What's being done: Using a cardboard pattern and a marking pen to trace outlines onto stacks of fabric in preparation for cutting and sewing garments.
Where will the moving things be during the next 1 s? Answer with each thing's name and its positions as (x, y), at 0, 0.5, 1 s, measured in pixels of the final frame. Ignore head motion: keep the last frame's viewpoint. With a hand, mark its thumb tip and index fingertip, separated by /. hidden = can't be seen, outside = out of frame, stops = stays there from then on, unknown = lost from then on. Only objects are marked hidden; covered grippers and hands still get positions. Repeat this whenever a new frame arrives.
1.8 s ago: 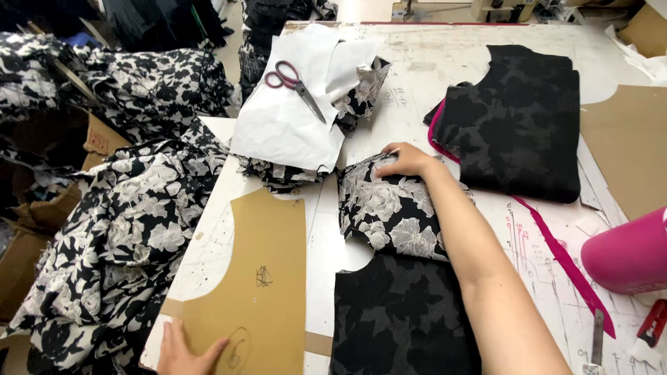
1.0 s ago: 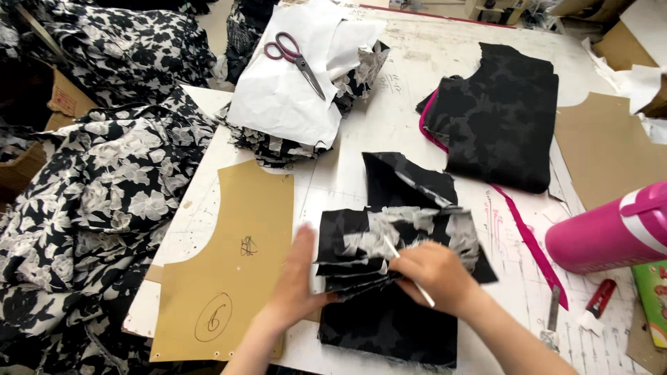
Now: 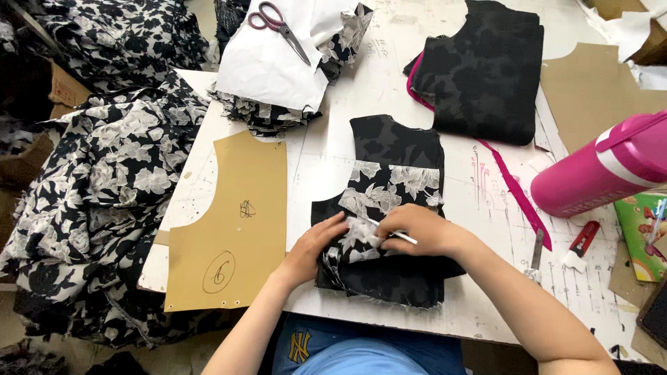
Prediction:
white marking pen: (392, 230) (384, 237) (392, 171)
black and white floral fabric stack: (384, 227) (384, 237) (389, 211)
left hand: (338, 248)/(350, 223) (337, 250)/(348, 254) (314, 242)/(349, 241)
right hand: (381, 245)/(385, 243) (376, 245)/(380, 243) (379, 182)/(378, 171)

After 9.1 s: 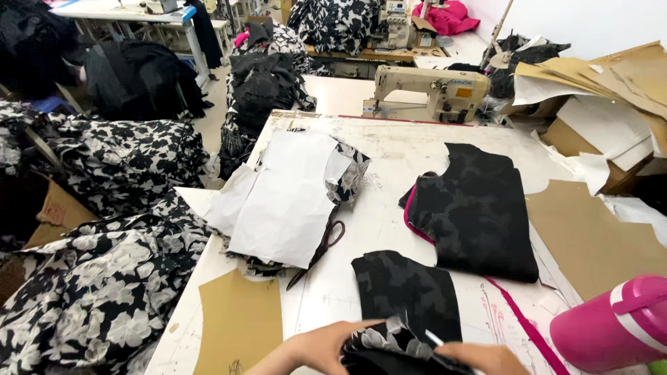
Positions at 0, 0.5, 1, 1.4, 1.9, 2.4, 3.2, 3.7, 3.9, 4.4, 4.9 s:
tan cardboard pattern marked 6: (240, 339) (240, 339) (240, 339) (240, 339) (240, 339) (240, 339) outside outside outside outside (406, 365)
white marking pen: (442, 344) (471, 204) (432, 270) (415, 298) (452, 355) outside outside (456, 302) (454, 305) (462, 317) outside
black and white floral fabric stack: (396, 352) (438, 303) (280, 181) (279, 184) (289, 201) stops
dark bodice-shaped fabric stack: (406, 297) (406, 297) (406, 297) (406, 297) (406, 297) (406, 297) (406, 297) outside outside outside outside
left hand: outside/(394, 322) (351, 332)/(353, 323) (262, 200)/(245, 180) (298, 224)/(288, 204) unknown
right hand: outside/(435, 353) (463, 226)/(424, 219) (329, 160)/(333, 146) (400, 302)/(397, 296) (438, 358)/(433, 340) outside outside (424, 300)/(459, 296) (425, 303)/(449, 292) (423, 332)/(457, 307) outside

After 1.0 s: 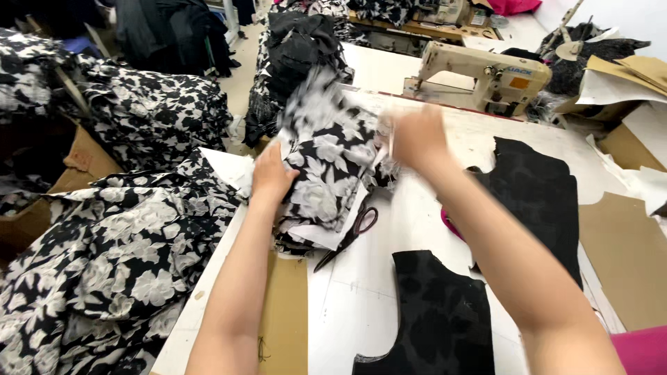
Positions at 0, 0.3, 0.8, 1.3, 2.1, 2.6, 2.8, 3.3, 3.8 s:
tan cardboard pattern marked 6: (279, 328) (279, 328) (279, 328) (279, 328) outside outside outside (296, 358) (449, 370)
white marking pen: (485, 274) (454, 298) (487, 361) outside outside (493, 307) (488, 308) (501, 324) outside
black and white floral fabric stack: (328, 156) (325, 160) (338, 181) stops
dark bodice-shaped fabric stack: (438, 328) (438, 328) (438, 328) (438, 328) (438, 328) (426, 374) outside outside outside
left hand: (301, 174)/(285, 150) (336, 203)/(326, 181) unknown
right hand: (382, 141)/(388, 125) (438, 300)/(434, 292) (471, 361)/(468, 343) outside outside (460, 300)/(496, 301) (458, 302)/(483, 294) (457, 333)/(497, 313) outside

